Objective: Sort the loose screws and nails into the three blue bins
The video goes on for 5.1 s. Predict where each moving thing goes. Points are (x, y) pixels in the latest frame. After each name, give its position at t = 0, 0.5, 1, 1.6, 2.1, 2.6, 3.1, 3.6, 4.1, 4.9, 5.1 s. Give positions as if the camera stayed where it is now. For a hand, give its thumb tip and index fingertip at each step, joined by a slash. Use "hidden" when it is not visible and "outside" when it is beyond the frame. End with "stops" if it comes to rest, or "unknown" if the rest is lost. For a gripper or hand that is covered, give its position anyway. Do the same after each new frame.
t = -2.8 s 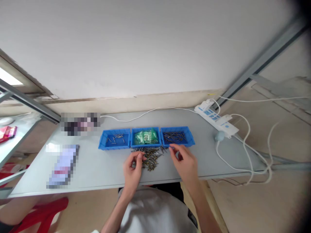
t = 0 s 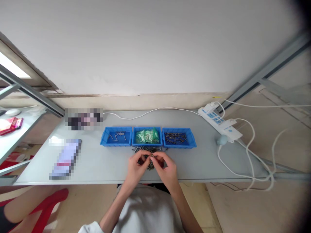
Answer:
dark metal screw: (151, 155) (176, 142) hidden hidden hidden hidden hidden hidden hidden hidden hidden
dark metal screw: hidden hidden (164, 154) (154, 156) (153, 156) (151, 153) (153, 155) (175, 137) hidden hidden hidden
dark metal screw: hidden hidden hidden hidden hidden hidden hidden hidden (161, 154) (152, 153) (154, 152)
right hand: (153, 158)/(153, 157) (178, 143)/(179, 142) (168, 155)/(167, 156) (156, 155)/(155, 155) (155, 159)/(152, 158) (156, 157)/(152, 154) (155, 158)/(154, 156) (176, 139)/(177, 137) (162, 153)/(165, 155) (155, 156)/(153, 153) (158, 154)/(155, 153)

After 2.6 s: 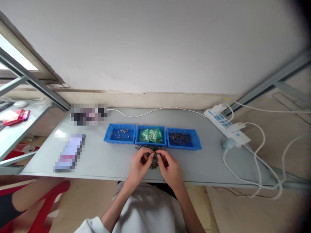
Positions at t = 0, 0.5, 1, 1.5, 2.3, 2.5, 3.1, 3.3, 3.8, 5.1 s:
dark metal screw: (155, 152) (156, 155) (180, 138) hidden hidden hidden hidden hidden hidden hidden
dark metal screw: hidden hidden hidden (164, 153) (155, 153) (158, 152) (153, 155) (165, 149) hidden hidden
right hand: (159, 156)/(156, 153) (159, 158)/(157, 155) (182, 140)/(183, 138) (166, 153)/(168, 155) (159, 156)/(157, 153) (162, 154)/(159, 153) (156, 159)/(153, 156) (168, 149)/(165, 148) (164, 158)/(162, 154) (160, 157)/(158, 155)

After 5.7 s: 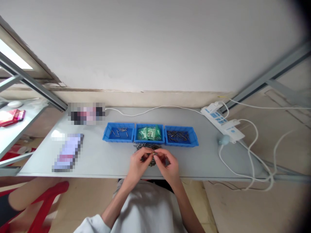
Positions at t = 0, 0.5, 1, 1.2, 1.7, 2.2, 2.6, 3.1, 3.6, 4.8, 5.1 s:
dark metal screw: (154, 153) (182, 134) hidden hidden hidden hidden hidden hidden hidden hidden hidden
dark metal screw: hidden hidden (162, 151) (162, 151) (153, 151) (153, 151) (163, 146) hidden hidden hidden hidden
left hand: (152, 154)/(153, 154) (148, 149)/(150, 149) (149, 149)/(151, 149) (149, 149)/(152, 150) (153, 153)/(154, 154) (151, 153)/(152, 154) (150, 151)/(150, 149) (148, 149)/(150, 149) (153, 153)/(155, 153) stops
right hand: (156, 156)/(154, 153) (184, 137)/(184, 134) (165, 152)/(164, 153) (164, 152)/(163, 152) (155, 152)/(154, 152) (156, 155)/(155, 152) (166, 146)/(165, 144) (161, 157)/(158, 157) (162, 155)/(161, 155) (158, 154)/(156, 153) (156, 155)/(155, 152)

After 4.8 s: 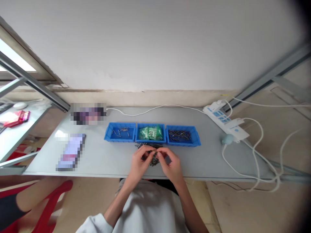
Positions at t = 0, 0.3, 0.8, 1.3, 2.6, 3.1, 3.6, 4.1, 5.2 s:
dark metal screw: (156, 151) (155, 152) (184, 135) hidden hidden hidden hidden hidden hidden
dark metal screw: hidden hidden hidden (159, 150) (153, 150) (171, 137) hidden hidden hidden
dark metal screw: hidden hidden hidden hidden hidden hidden (160, 150) (159, 150) (151, 148)
left hand: (153, 151)/(155, 152) (154, 152)/(155, 153) (150, 149)/(151, 146) (148, 149)/(151, 148) (152, 153)/(152, 153) stops
right hand: (159, 153)/(157, 152) (157, 155)/(156, 152) (186, 138)/(185, 135) (161, 151)/(161, 153) (155, 153)/(154, 150) (172, 140)/(172, 137) (163, 151)/(160, 151) (161, 150)/(161, 151) unknown

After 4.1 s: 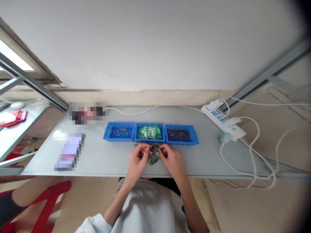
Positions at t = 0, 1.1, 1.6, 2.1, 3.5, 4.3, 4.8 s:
dark metal screw: (158, 149) (150, 147) (149, 147) (152, 150) (180, 134) hidden hidden

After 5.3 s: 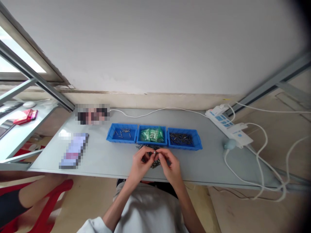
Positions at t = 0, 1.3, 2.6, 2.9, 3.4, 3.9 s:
dark metal screw: hidden (154, 155) (155, 152) (152, 154) (185, 140) hidden
left hand: (154, 154)/(154, 155) (142, 149)/(142, 149) (150, 153)/(154, 152) (151, 155)/(154, 154) (146, 149)/(149, 149) (147, 149)/(150, 150)
right hand: (160, 154)/(157, 153) (157, 157)/(155, 154) (158, 155)/(156, 154) (155, 158)/(152, 156) (186, 141)/(186, 140) (163, 156)/(161, 157)

